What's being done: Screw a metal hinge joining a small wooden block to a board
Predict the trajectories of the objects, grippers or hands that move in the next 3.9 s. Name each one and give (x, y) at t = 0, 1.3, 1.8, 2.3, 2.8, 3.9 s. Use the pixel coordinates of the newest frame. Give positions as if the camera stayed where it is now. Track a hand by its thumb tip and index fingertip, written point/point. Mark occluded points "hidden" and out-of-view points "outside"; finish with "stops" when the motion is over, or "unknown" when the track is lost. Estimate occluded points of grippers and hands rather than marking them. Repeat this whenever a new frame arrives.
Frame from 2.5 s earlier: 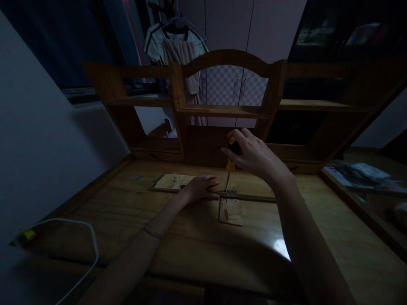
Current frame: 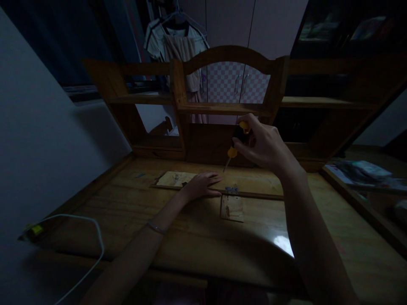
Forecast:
yellow and black screwdriver: (235, 147) (269, 183) (263, 186) (246, 197) stops
left hand: (220, 195)/(222, 178) (224, 193)/(233, 176) (223, 193)/(234, 182) (225, 193)/(232, 181) (227, 194)/(234, 182) (227, 193)/(235, 184)
right hand: (237, 140)/(236, 126) (260, 186)/(261, 186) (250, 199)/(255, 196) (241, 219)/(244, 201) stops

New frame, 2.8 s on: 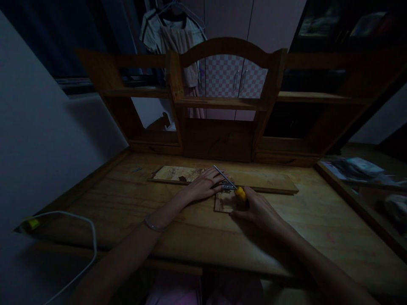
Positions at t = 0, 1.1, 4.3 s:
left hand: (223, 188)/(231, 177) (224, 187)/(231, 178) (183, 154)/(179, 161)

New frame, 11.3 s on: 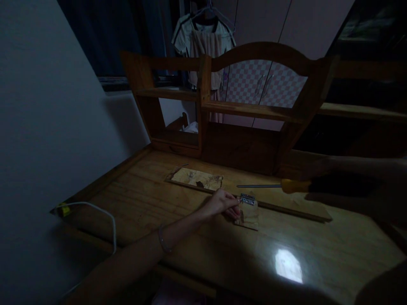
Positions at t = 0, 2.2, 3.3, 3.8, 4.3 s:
yellow and black screwdriver: hidden hidden (262, 178) (266, 174) (270, 173)

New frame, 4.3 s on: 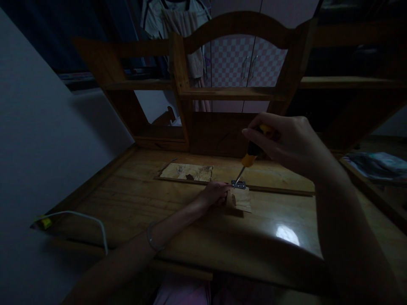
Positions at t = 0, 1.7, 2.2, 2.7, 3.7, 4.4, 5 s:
yellow and black screwdriver: (251, 155) (245, 152) (244, 152) (242, 155) stops
left hand: (234, 186)/(229, 193) (237, 194)/(238, 192) (235, 193)/(237, 192) unknown
right hand: (246, 134)/(249, 136) (246, 144)/(240, 133) (246, 146)/(237, 130) (241, 148)/(238, 135) (245, 150)/(234, 139) (248, 152)/(232, 134) (239, 151)/(230, 131)

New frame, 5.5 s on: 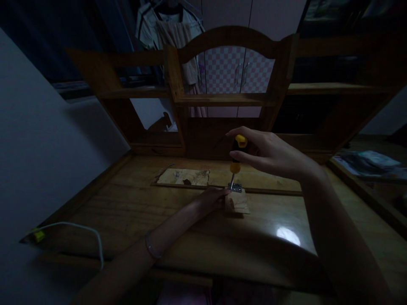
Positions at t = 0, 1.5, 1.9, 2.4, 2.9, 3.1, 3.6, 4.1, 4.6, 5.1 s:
right hand: (236, 154)/(228, 138) (234, 145)/(238, 137) (236, 148)/(231, 136) (240, 148)/(235, 141) (239, 148)/(234, 142) (237, 150)/(232, 140) (236, 148)/(230, 139) (238, 154)/(230, 143) (241, 154)/(234, 143) (241, 155)/(236, 149)

